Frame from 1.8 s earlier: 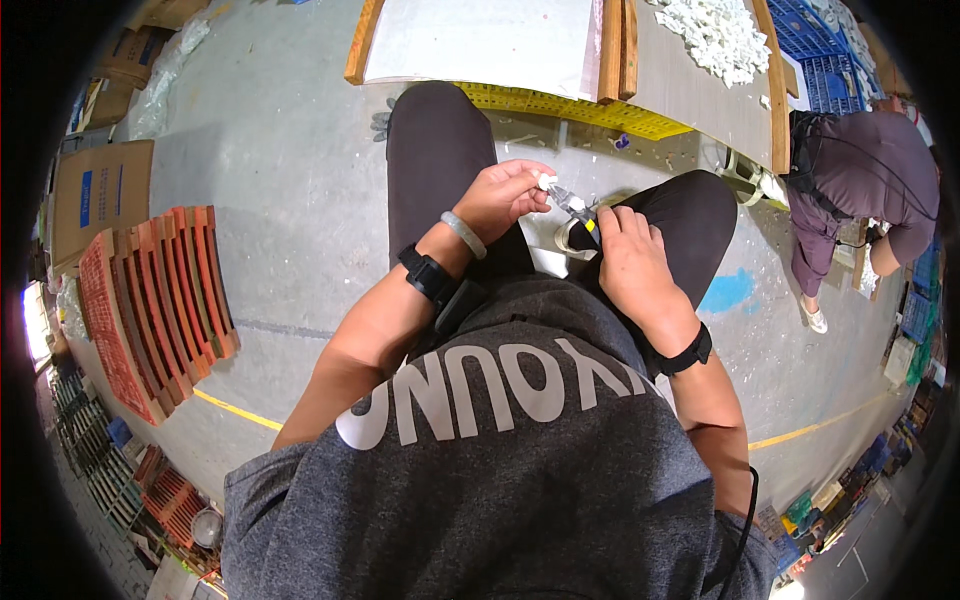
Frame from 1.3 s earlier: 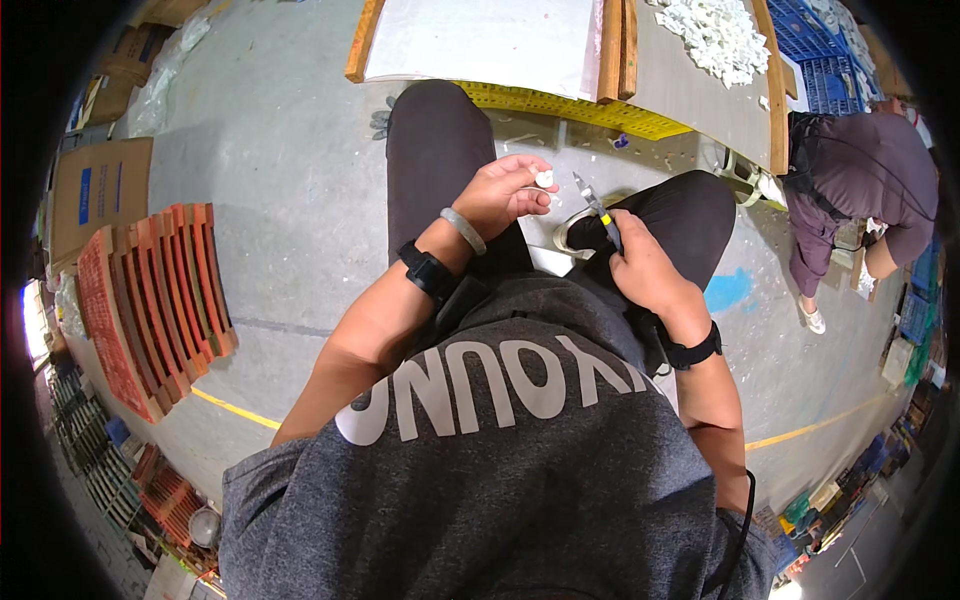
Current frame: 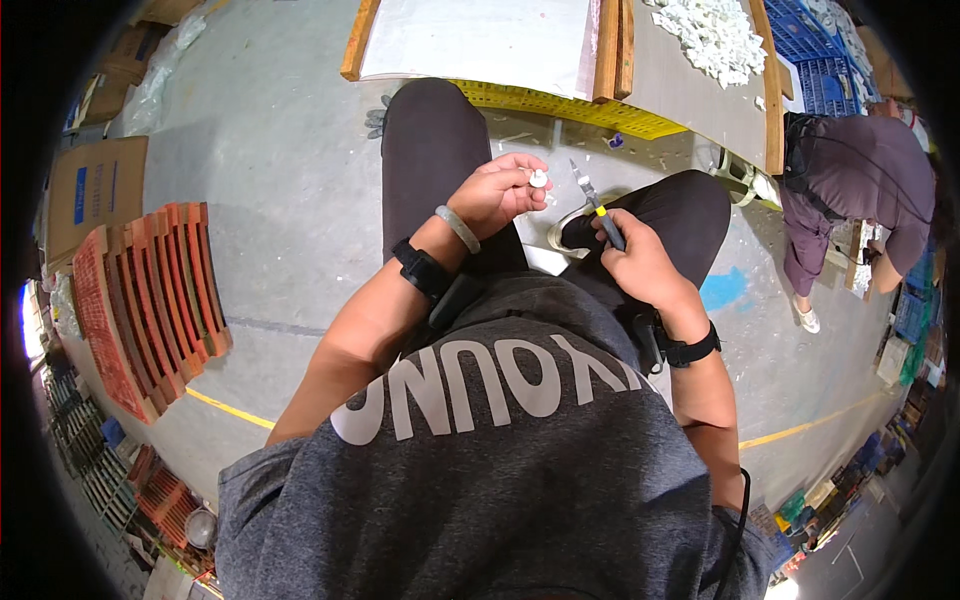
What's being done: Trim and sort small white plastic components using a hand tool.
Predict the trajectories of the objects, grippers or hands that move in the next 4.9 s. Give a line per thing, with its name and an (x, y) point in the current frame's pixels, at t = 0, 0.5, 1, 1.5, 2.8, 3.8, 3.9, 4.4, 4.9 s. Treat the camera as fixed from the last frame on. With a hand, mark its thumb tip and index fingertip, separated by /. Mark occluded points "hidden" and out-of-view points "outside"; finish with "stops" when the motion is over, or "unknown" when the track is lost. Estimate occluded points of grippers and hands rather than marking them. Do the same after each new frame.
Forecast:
cutting pliers with black and yellow handles: (600, 211) (594, 219) (582, 220) (601, 212) (586, 223) stops
left hand: (529, 172)/(545, 168) (534, 174)/(557, 173) (538, 180)/(563, 178) (533, 175)/(543, 175) (532, 178)/(555, 174) (532, 172)/(554, 171) (535, 172)/(556, 171) (534, 177)/(550, 176) (535, 178)/(554, 180)
right hand: (614, 256)/(602, 227) (618, 254)/(602, 212) (614, 252)/(603, 213) (623, 247)/(612, 218) (609, 258)/(599, 220) (609, 261)/(598, 221) (610, 258)/(600, 218) (610, 249)/(595, 208) (605, 246)/(595, 219)

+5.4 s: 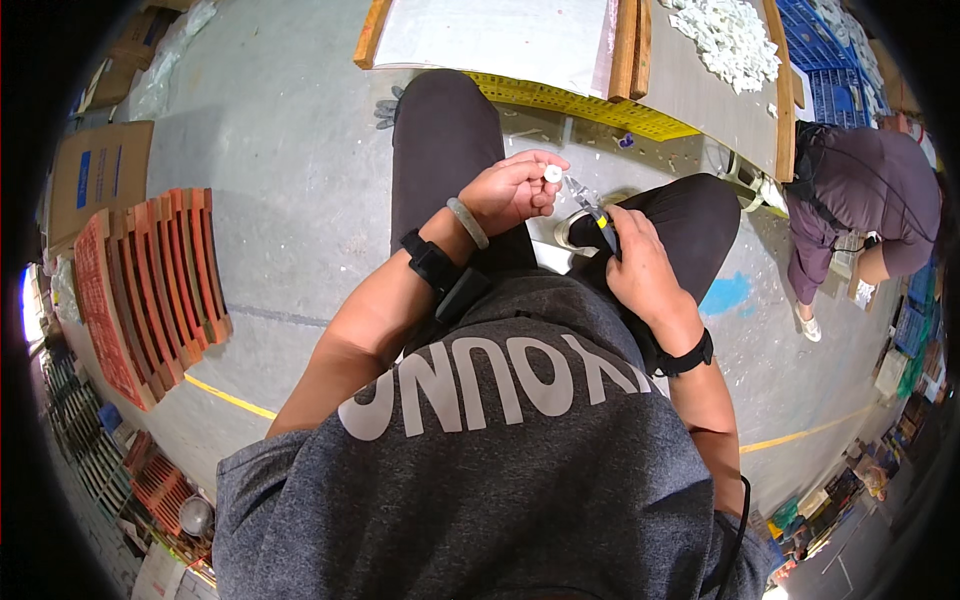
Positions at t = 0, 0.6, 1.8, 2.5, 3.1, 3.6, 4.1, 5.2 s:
cutting pliers with black and yellow handles: (600, 217) (597, 218) (613, 209) (623, 196) (635, 196) (666, 174) (671, 169) (747, 252)
small white plastic component: (554, 174) (553, 177) (554, 180) (519, 122) outside stops
left hand: (544, 173)/(565, 166) (542, 175)/(561, 170) (546, 173)/(562, 176) (513, 120)/(531, 111) (480, 45)/(480, 34) (486, 87)/(498, 85) (502, 122)/(511, 118) (675, 92)/(682, 61)
right hand: (622, 252)/(611, 211) (620, 254)/(612, 208) (624, 244)/(618, 199) (617, 229)/(612, 193) (627, 228)/(623, 193) (655, 211)/(649, 166) (656, 192)/(658, 153) (722, 275)/(731, 240)

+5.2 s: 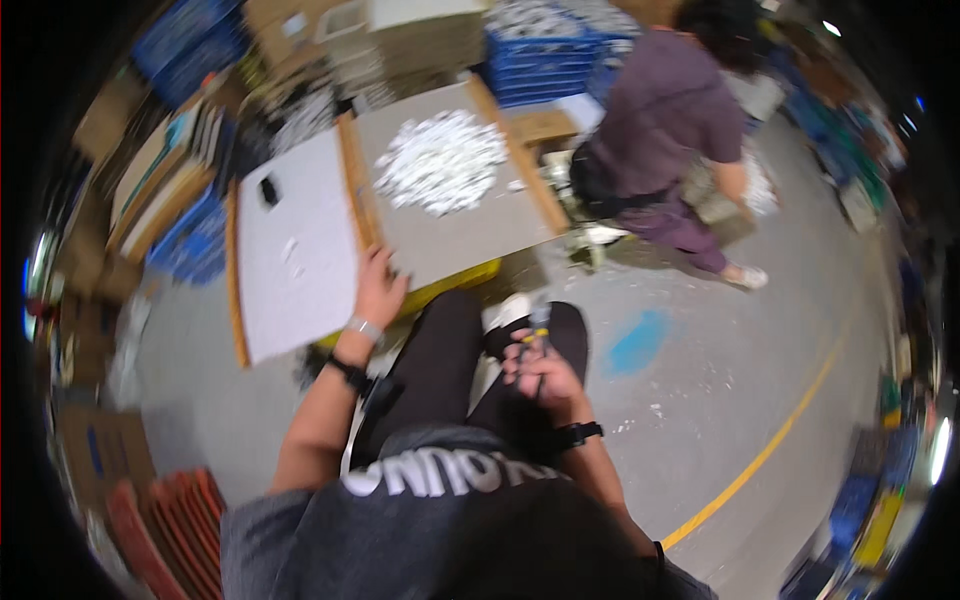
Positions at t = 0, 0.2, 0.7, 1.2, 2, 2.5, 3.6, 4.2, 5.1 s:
cutting pliers with black and yellow handles: (538, 333) (538, 333) (548, 324) (542, 314) (542, 317) (526, 325) (487, 365) (491, 397) (482, 395)
small white plastic component: hidden hidden hidden hidden (401, 219) (437, 311) (436, 361) (447, 362) (452, 367)
left hand: (403, 277)/(392, 250) (408, 258)/(394, 231) (438, 238)/(426, 202) (422, 233)/(422, 218) (399, 223)/(403, 213) (442, 298)/(444, 303) (426, 364)/(444, 359) (440, 355)/(452, 360) (449, 358)/(450, 366)
right hand: (529, 370)/(519, 338) (536, 366)/(524, 335) (544, 358)/(534, 327) (535, 343)/(528, 317) (536, 351)/(528, 320) (529, 354)/(515, 325) (487, 398)/(477, 381) (501, 434)/(486, 403) (489, 430)/(476, 411)

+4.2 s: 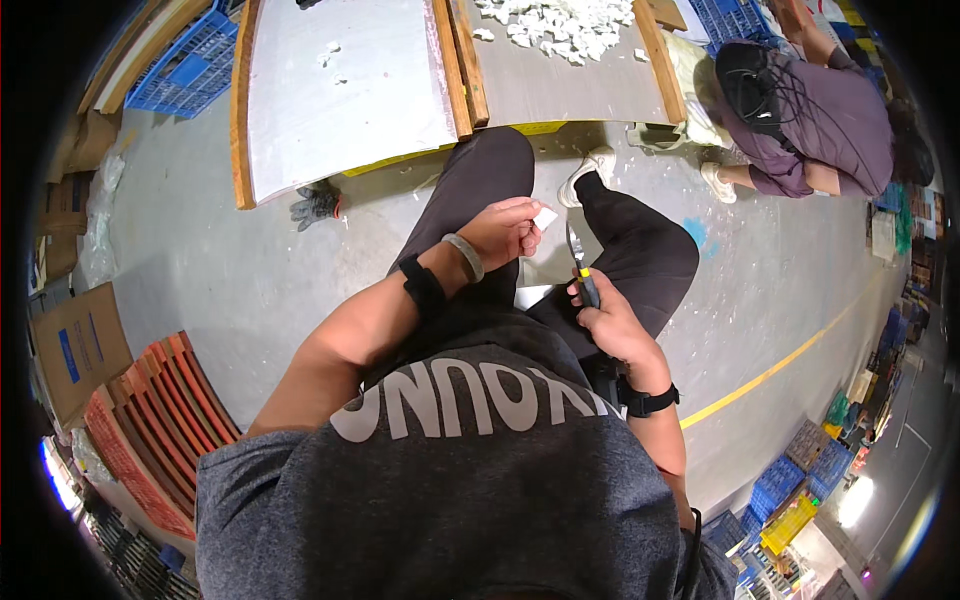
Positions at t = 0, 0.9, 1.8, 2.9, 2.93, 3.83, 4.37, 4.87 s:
cutting pliers with black and yellow handles: (582, 271) (572, 266) (559, 271) (577, 269) (575, 270) (568, 268) hidden hidden
left hand: (538, 207)/(551, 217) (548, 214)/(546, 223) (536, 217)/(536, 225) (538, 211)/(542, 221) (538, 210)/(543, 220) (533, 212)/(535, 220) stops
right hand: (585, 317)/(573, 276) (574, 310)/(559, 282) (556, 305)/(551, 293) (582, 308)/(566, 291) (582, 308)/(566, 290) (572, 296)/(565, 290) (623, 221)/(617, 202) (617, 205)/(611, 189)

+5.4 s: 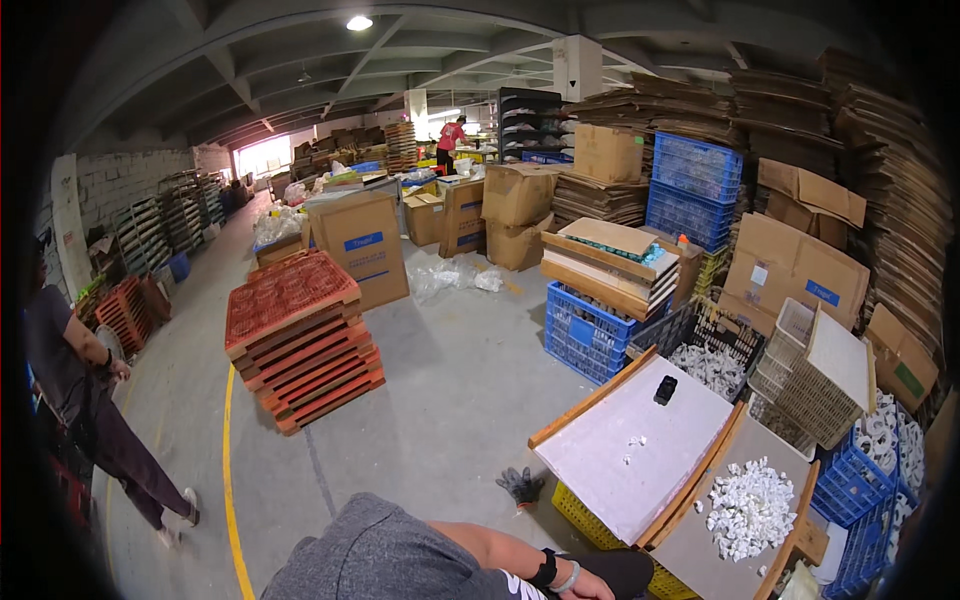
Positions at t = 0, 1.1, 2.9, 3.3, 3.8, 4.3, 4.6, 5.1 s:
left hand: outside outside (607, 595)/outside outside outside outside (602, 595)/outside (606, 585)/(608, 599)
right hand: outside outside outside outside outside outside/(666, 598) stops

